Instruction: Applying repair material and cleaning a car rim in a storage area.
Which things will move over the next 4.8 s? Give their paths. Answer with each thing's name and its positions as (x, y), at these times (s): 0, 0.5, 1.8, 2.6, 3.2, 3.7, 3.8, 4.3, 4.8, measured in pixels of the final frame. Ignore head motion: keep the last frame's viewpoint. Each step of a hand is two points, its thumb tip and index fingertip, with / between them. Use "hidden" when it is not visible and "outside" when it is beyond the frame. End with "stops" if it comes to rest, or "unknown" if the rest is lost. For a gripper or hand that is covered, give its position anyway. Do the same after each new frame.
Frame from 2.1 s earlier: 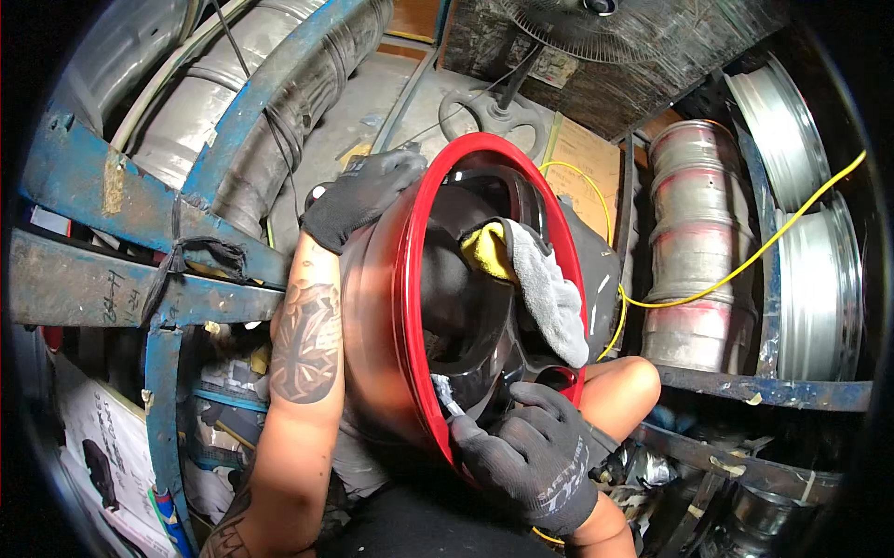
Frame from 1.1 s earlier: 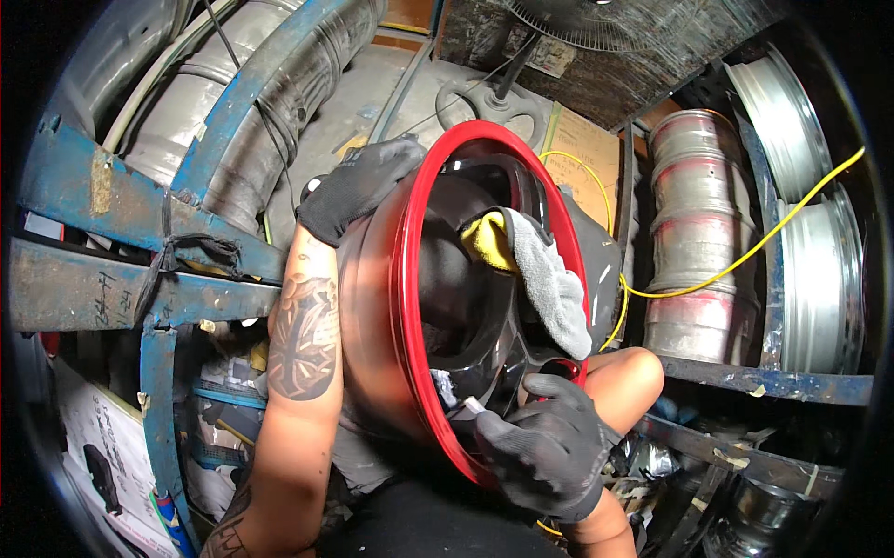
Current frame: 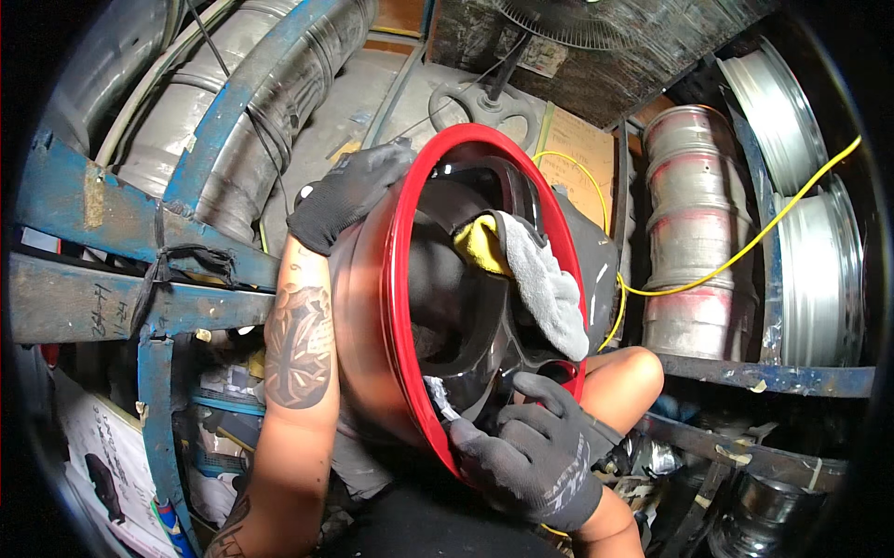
small folded sandpaper piece: (447, 410) (446, 400) (534, 400) (552, 320) (565, 328) (603, 380) (606, 343) (588, 332) (602, 362)
left hand: (407, 164)/(412, 164) (407, 165)/(415, 162) (401, 162)/(415, 153) (452, 71)/(461, 81) (570, 346)/(563, 335) (591, 341)/(571, 360) (585, 347)/(572, 365) (595, 355)/(598, 325) (602, 389)/(622, 377)
right hand: (477, 452)/(456, 424) (478, 452)/(458, 422) (520, 439)/(482, 398) (558, 340)/(565, 310) (568, 348)/(550, 328) (606, 378)/(611, 351) (603, 367)/(597, 346) (578, 350)/(559, 332) (575, 386)/(586, 365)

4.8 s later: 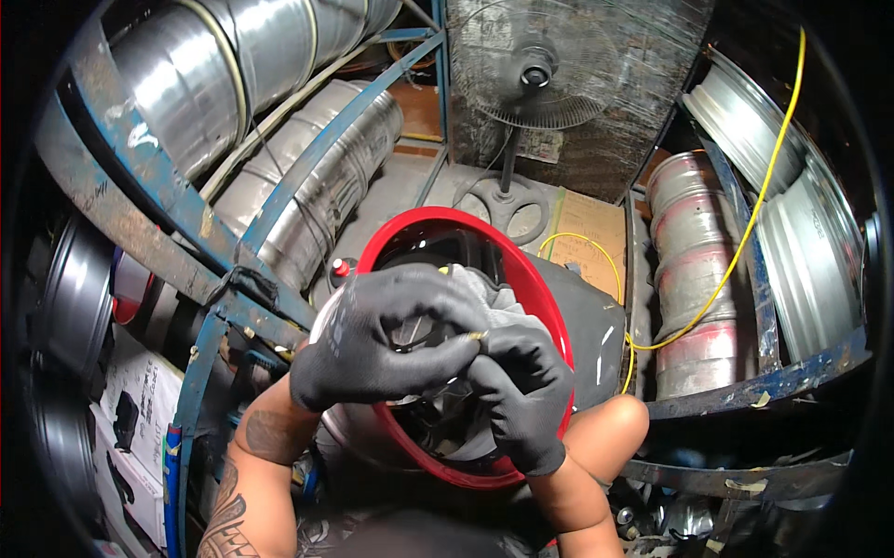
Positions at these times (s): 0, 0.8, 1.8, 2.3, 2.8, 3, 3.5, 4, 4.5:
small folded sandpaper piece: (476, 336) (403, 394) (403, 401) (410, 401) (394, 393) (395, 394) (415, 400) stops
left hand: (465, 348)/(472, 333) (371, 204)/(386, 205) (389, 221)/(400, 226) (394, 231)/(402, 226) (397, 236)/(403, 231) (398, 242)/(403, 230) (398, 233)/(404, 230) stops
right hand: (473, 367)/(478, 348) (411, 411)/(411, 398) (416, 437)/(409, 405) (414, 421)/(415, 398) (408, 421)/(398, 389) (409, 420)/(400, 391) (424, 413)/(422, 393) (423, 417)/(418, 400) (421, 424)/(413, 396)

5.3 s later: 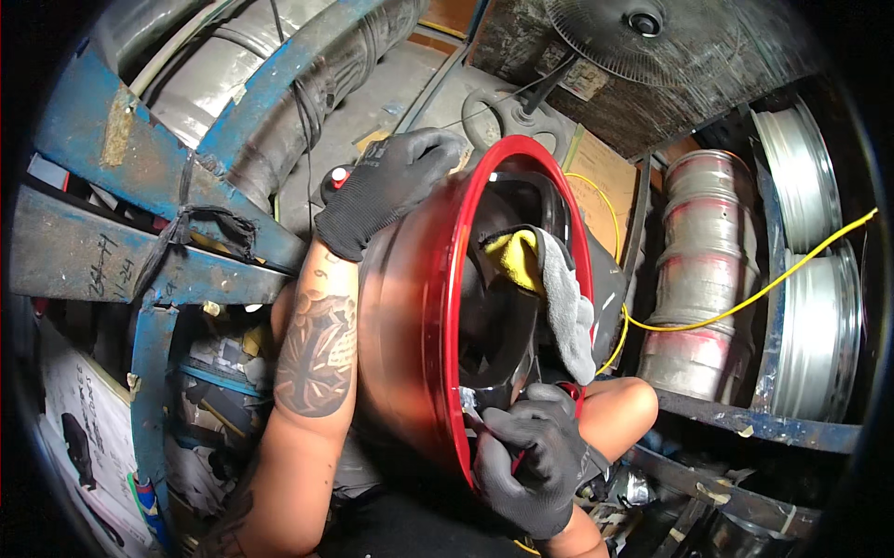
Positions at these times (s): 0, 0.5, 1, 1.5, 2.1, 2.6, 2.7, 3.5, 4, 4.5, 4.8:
small folded sandpaper piece: (474, 420) (480, 435) (476, 424) (496, 433) (474, 418) (559, 421) (550, 414) (629, 353) (667, 255) (671, 260) (673, 268)
left hand: (457, 151)/(460, 151) (459, 154)/(460, 153) (458, 157)/(460, 156) (460, 155)/(460, 155) (459, 156)/(460, 157) (458, 157)/(462, 152) (454, 155)/(458, 149) (553, 233)/(573, 168) (677, 279)/(667, 270) (686, 284)/(668, 271) (688, 281)/(663, 270)
right hand: (486, 440)/(497, 422) (488, 454)/(501, 435) (482, 445)/(490, 425) (497, 448)/(507, 431) (485, 440)/(495, 420) (570, 448)/(532, 413) (563, 442)/(501, 413) (625, 360)/(638, 341) (646, 263)/(641, 253) (667, 276)/(655, 272) (679, 286)/(672, 264)

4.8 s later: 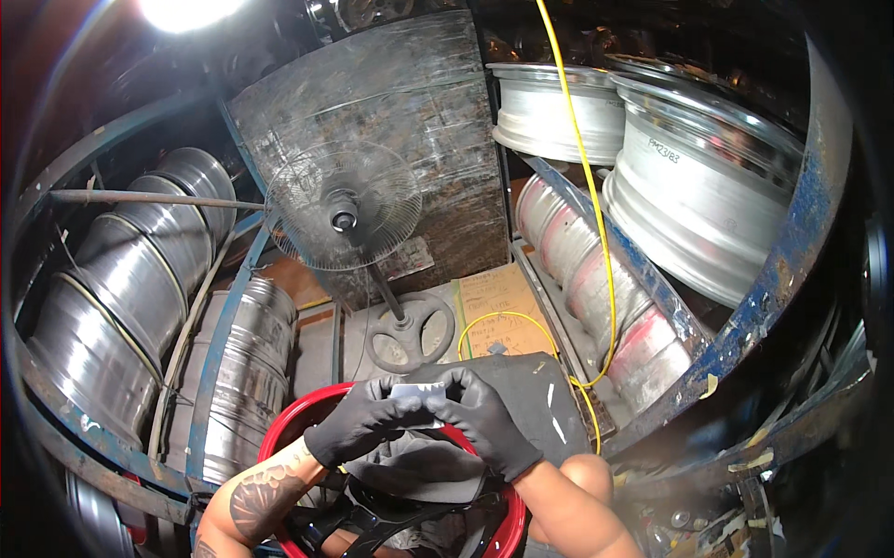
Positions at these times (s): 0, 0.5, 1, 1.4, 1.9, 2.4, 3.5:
small folded sandpaper piece: (418, 393) (429, 433) (428, 400) (427, 411) (424, 422) (431, 427) (444, 436)
left hand: (414, 399)/(430, 395) (428, 417)/(455, 415) (425, 393)/(434, 383) (419, 393)/(423, 397) (414, 405)/(417, 395) (416, 414)/(425, 400) (429, 432)/(429, 419)
right hand: (432, 400)/(431, 385) (449, 441)/(425, 411) (444, 398)/(441, 386) (437, 406)/(434, 393) (442, 415)/(432, 391) (439, 417)/(434, 403) (440, 412)/(441, 387)

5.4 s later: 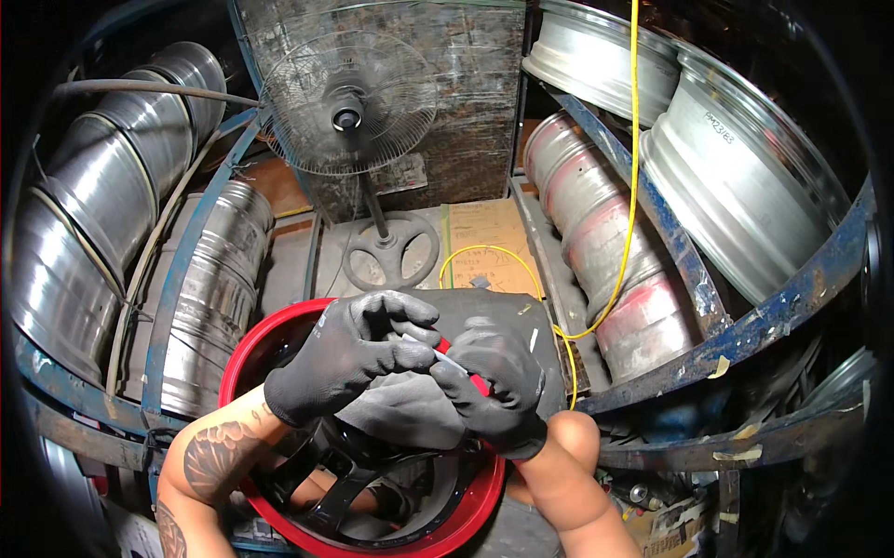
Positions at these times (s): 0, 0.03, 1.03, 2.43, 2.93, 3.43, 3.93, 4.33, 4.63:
small folded sandpaper piece: (437, 356) (436, 353) (386, 288) (421, 329) (419, 343) (362, 428) (320, 491) (311, 503) (309, 504)
left hand: (423, 362)/(424, 321) (424, 360)/(424, 318) (378, 283)/(378, 248) (423, 341)/(418, 270) (409, 358)/(415, 331) (414, 429)/(424, 403) (187, 335)/(195, 311) (263, 346)/(274, 336) (267, 349)/(276, 341)
right hand: (436, 373)/(448, 360) (436, 373)/(448, 359) (456, 348)/(477, 282) (437, 339)/(423, 339) (438, 357)/(434, 339) (436, 385)/(429, 361) (332, 495)/(327, 484) (328, 514)/(309, 497) (326, 519)/(307, 500)

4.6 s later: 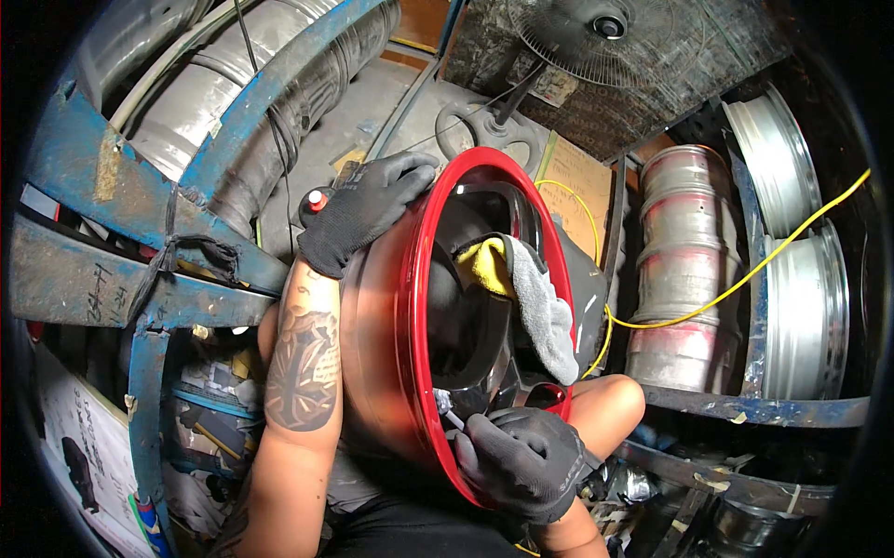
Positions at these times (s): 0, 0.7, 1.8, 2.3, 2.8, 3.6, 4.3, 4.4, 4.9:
small folded sandpaper piece: (455, 420) (452, 416) (458, 428) (487, 436) (460, 430) (455, 435) (451, 440) (457, 428) hidden
right hand: (463, 441)/(475, 420) (472, 450)/(470, 422) (482, 455)/(468, 425) (491, 456)/(503, 435) (477, 444)/(479, 426) (472, 447)/(469, 419) (471, 454)/(471, 432) (468, 446)/(467, 424) (474, 450)/(469, 419)

